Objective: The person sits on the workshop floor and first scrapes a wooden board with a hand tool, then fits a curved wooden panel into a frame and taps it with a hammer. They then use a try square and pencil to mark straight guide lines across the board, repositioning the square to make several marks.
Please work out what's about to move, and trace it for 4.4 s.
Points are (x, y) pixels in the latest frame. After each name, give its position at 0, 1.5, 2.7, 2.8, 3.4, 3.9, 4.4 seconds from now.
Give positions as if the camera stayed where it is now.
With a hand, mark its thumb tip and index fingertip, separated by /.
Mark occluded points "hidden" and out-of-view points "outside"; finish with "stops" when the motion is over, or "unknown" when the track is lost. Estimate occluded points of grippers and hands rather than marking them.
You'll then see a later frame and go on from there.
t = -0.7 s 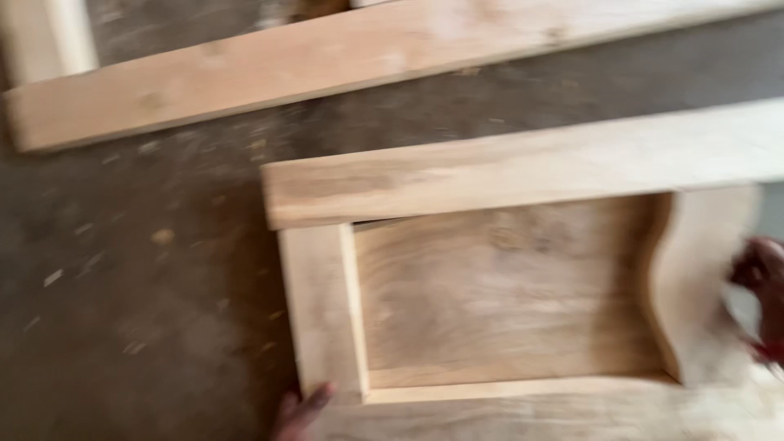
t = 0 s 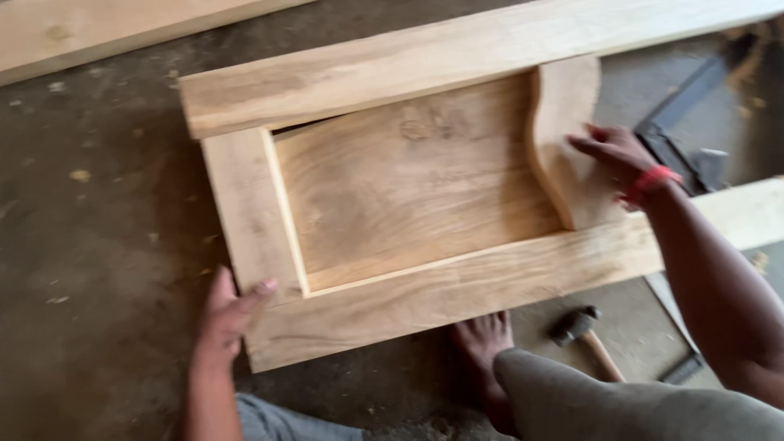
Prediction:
wooden frame with curved crosspiece: (453, 178) (454, 177) (453, 192) (449, 195) (443, 194) (455, 183) (456, 174)
left hand: (274, 283)/(258, 267) (283, 278)/(288, 271) (276, 293)/(280, 286) (276, 293)/(280, 285) (275, 288)/(262, 288) (278, 286)/(281, 268) (283, 280)/(289, 264)
right hand: (569, 144)/(576, 154) (555, 167)/(562, 158) (564, 147)/(582, 160) (560, 151)/(583, 164) (559, 149)/(575, 159) (475, 272)/(482, 240) (463, 318)/(463, 288)

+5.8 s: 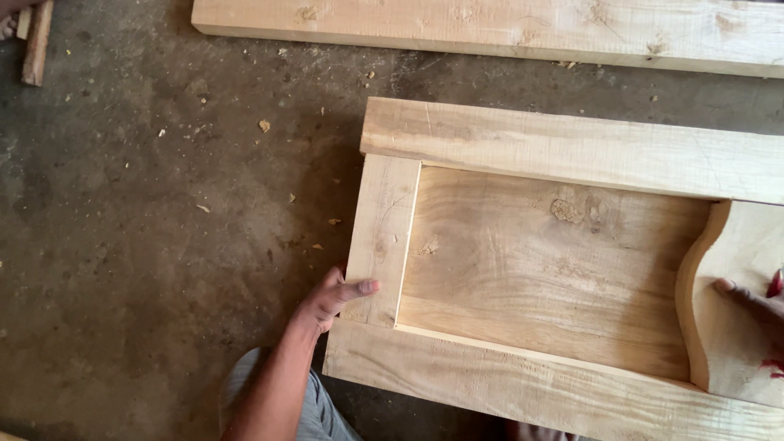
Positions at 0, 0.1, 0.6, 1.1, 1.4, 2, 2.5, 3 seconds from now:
red pencil: (775, 284) (774, 283) (773, 284) (772, 287) (772, 288) (777, 292) (607, 235) (447, 182)
left hand: (375, 289)/(378, 267) (375, 287)/(378, 266) (371, 291)/(375, 277) (364, 288)/(360, 278) (369, 288)/(365, 274) (364, 295)/(372, 279) (378, 287)/(385, 277) (383, 288)/(389, 273)
right hand: (630, 335)/(644, 324) (680, 308)/(689, 301) (705, 289)/(706, 289) (711, 299)/(721, 305) (686, 308)/(696, 314) (730, 285)/(727, 296) (700, 249)/(676, 233) (447, 185)/(445, 182)

